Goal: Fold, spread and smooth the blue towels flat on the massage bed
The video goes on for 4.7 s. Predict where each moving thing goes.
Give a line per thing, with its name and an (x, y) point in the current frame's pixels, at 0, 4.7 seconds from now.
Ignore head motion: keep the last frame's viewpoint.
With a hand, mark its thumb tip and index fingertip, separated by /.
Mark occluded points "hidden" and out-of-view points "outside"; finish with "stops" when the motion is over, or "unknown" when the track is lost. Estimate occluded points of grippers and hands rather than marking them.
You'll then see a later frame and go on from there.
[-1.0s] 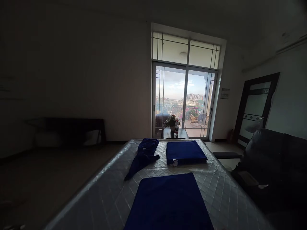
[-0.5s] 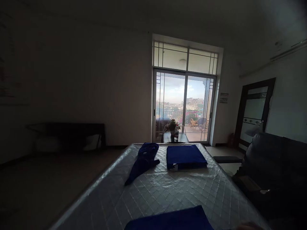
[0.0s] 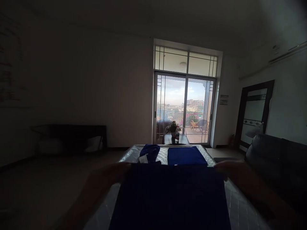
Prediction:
blue towel: (171, 197) (168, 214)
left hand: (129, 165)/(130, 167) (164, 225)/(158, 204)
right hand: (218, 165)/(217, 170) (187, 204)/(191, 192)

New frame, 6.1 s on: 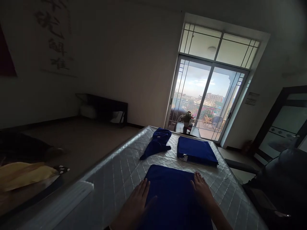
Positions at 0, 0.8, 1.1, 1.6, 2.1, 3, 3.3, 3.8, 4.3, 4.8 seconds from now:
blue towel: (173, 198) (168, 199) (172, 203) (169, 201) (171, 201) (173, 202) (171, 200) (171, 200) (172, 200) (173, 189)
left hand: (155, 199)/(150, 184) (194, 185)/(189, 176) (171, 178)/(167, 169) (158, 173)/(155, 165) (161, 168)/(162, 162) (161, 174)/(158, 166) (153, 166)/(152, 165) (153, 166)/(152, 166) (152, 166)/(154, 166) (152, 164)/(154, 164)
right hand: (192, 183)/(195, 175) (194, 186)/(195, 177) (193, 184)/(196, 176) (193, 183)/(196, 176) (197, 181)/(197, 173) (200, 183)/(201, 176) (202, 180)/(201, 173) (201, 177)/(198, 173) (203, 178)/(198, 176) (202, 172)/(197, 170)

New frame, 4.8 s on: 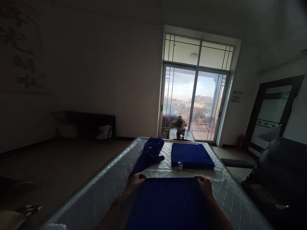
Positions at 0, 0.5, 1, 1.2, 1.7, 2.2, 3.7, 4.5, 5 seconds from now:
blue towel: (170, 204) (170, 207) (169, 208) (168, 204) (169, 203) (168, 201) (169, 199) (168, 196) (171, 198)
left hand: (143, 180)/(146, 179) (147, 174)/(148, 175) (146, 172)/(147, 173) (148, 171)/(149, 171) (148, 170)/(149, 170) (147, 170)/(149, 170) (159, 173)/(154, 168) (159, 173)/(153, 167) (171, 173)/(165, 167)
right hand: (198, 179)/(194, 177) (196, 176)/(193, 174) (196, 174)/(192, 171) (195, 172)/(191, 170) (196, 171)/(192, 170) (186, 174)/(189, 169) (188, 177)/(189, 170) stops

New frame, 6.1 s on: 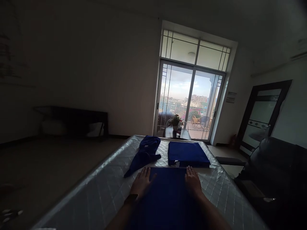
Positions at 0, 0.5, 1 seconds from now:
left hand: (156, 175)/(149, 168) (156, 175)/(149, 168) (187, 184)/(186, 176)
right hand: (187, 176)/(187, 169) (187, 187)/(189, 178) (189, 189)/(189, 179)

